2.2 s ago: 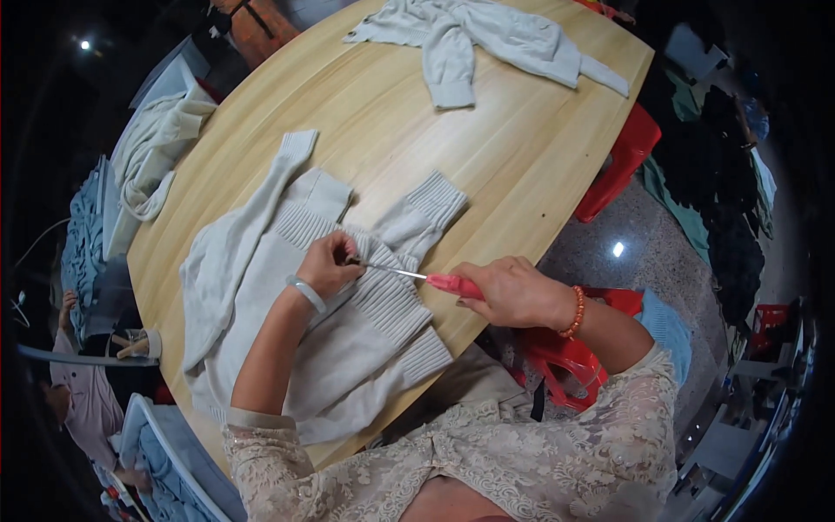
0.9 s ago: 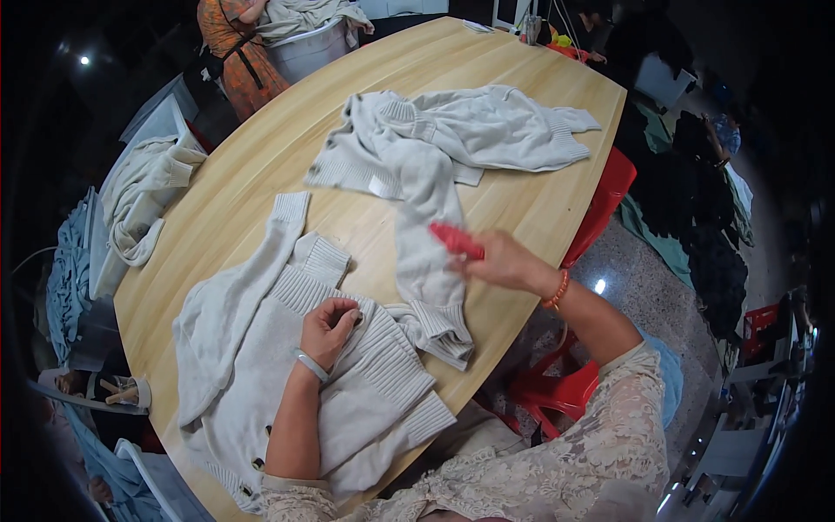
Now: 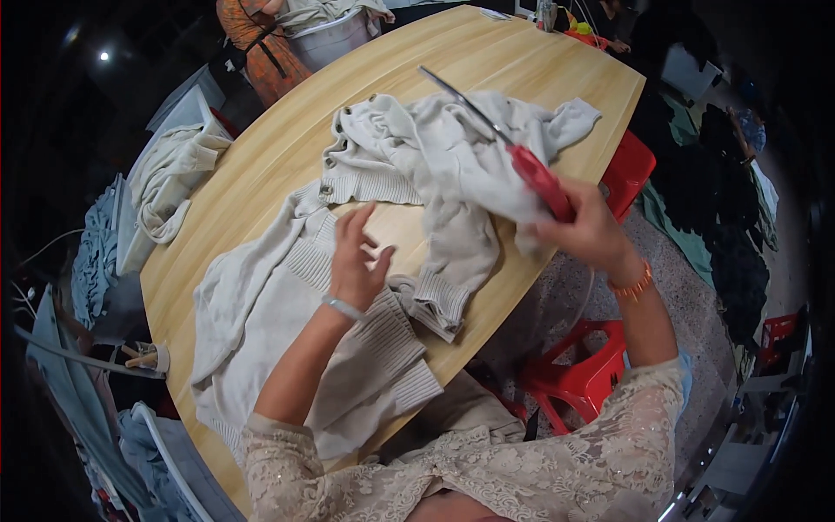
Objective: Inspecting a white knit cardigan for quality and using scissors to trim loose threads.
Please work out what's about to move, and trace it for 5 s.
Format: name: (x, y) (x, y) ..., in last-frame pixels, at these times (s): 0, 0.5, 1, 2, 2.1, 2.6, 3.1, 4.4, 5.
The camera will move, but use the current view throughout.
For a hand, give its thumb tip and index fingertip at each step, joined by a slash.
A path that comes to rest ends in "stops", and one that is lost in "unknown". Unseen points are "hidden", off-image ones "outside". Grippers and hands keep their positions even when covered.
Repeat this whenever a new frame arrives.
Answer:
red-handled tool with a metal shaft: (522, 159) (631, 281) (396, 263) (315, 192) (311, 196) (387, 239) (469, 269) (402, 352) (367, 380)
white knit cardigan: (450, 170) (488, 237) (216, 258) (180, 376) (171, 410) (238, 379) (252, 361) (253, 365) (230, 403)
left hand: (392, 251)/(372, 202) (446, 195)/(447, 177) (81, 224)/(72, 213) (151, 430)/(151, 424) (157, 465)/(159, 457) (237, 447)/(235, 437) (412, 349)/(399, 307) (418, 338)/(403, 297) (353, 389)/(303, 354)
right hand: (525, 228)/(527, 203) (604, 341)/(622, 300) (422, 303)/(415, 281) (362, 222)/(347, 204) (358, 243)/(337, 226) (418, 242)/(426, 235) (494, 278)/(489, 268) (429, 369)/(428, 350) (394, 394)/(384, 378)

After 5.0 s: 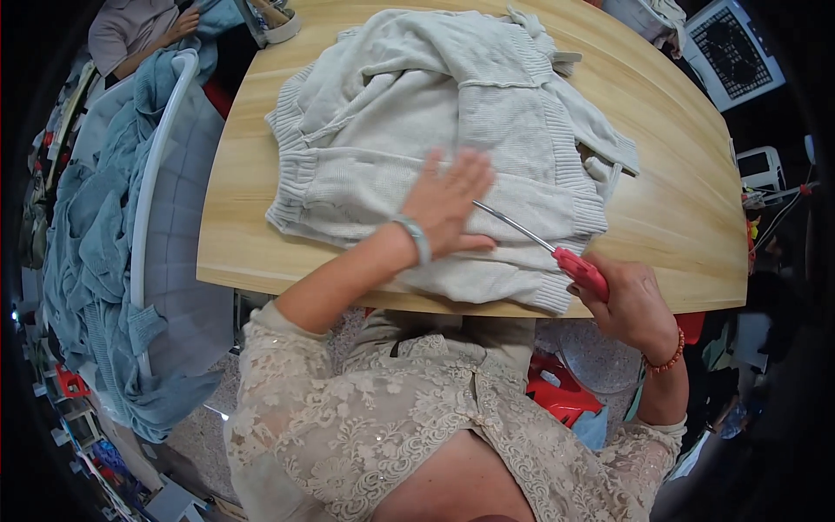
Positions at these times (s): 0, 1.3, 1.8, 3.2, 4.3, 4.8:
red-handled tool with a metal shaft: (565, 258) (564, 100) (585, 122) (589, 76) (587, 243) (495, 237)
white knit cardigan: (431, 130) (437, 127) (430, 120) (498, 115) (459, 130) (454, 132)
left hand: (489, 240)/(486, 169) (352, 56)/(338, 59) (339, 6)/(331, 10) (232, 98)/(244, 83) (318, 147)/(319, 129) (318, 170)/(322, 149)
right hand: (578, 291)/(586, 273) (563, 124)/(572, 146) (579, 147)/(585, 164) (594, 116)/(601, 106) (602, 272)/(609, 256) (515, 263)/(509, 231)

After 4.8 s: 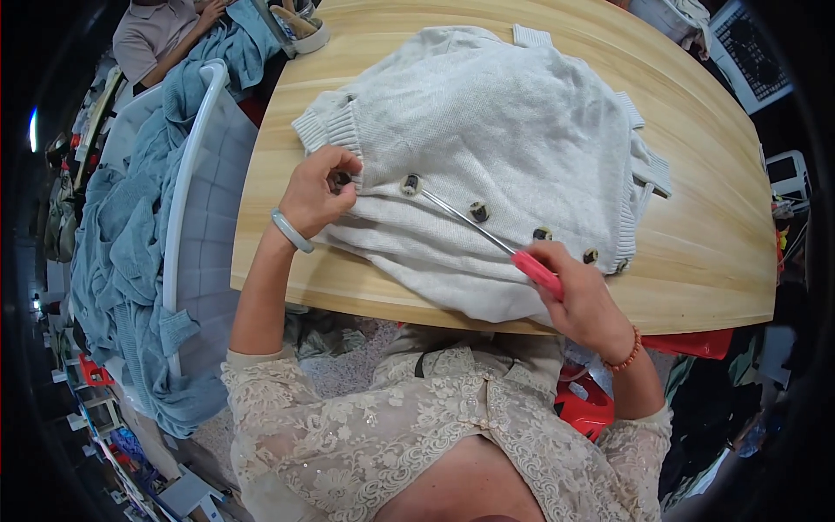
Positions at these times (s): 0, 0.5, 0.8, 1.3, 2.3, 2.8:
red-handled tool with a metal shaft: (522, 260) (486, 253) (520, 265) (556, 292) (599, 325) (616, 334)
white knit cardigan: (483, 150) (481, 145) (487, 146) (506, 152) (562, 176) (573, 163)
left hand: (349, 187)/(352, 167) (376, 190)/(378, 162) (414, 202)/(408, 184) (474, 228)/(475, 207) (565, 265)/(584, 248) (600, 270)/(617, 256)
right hand: (540, 286)/(535, 254) (501, 283)/(501, 257) (529, 297)/(535, 272) (562, 322)/(570, 302) (596, 351)/(606, 337) (611, 359)/(621, 350)

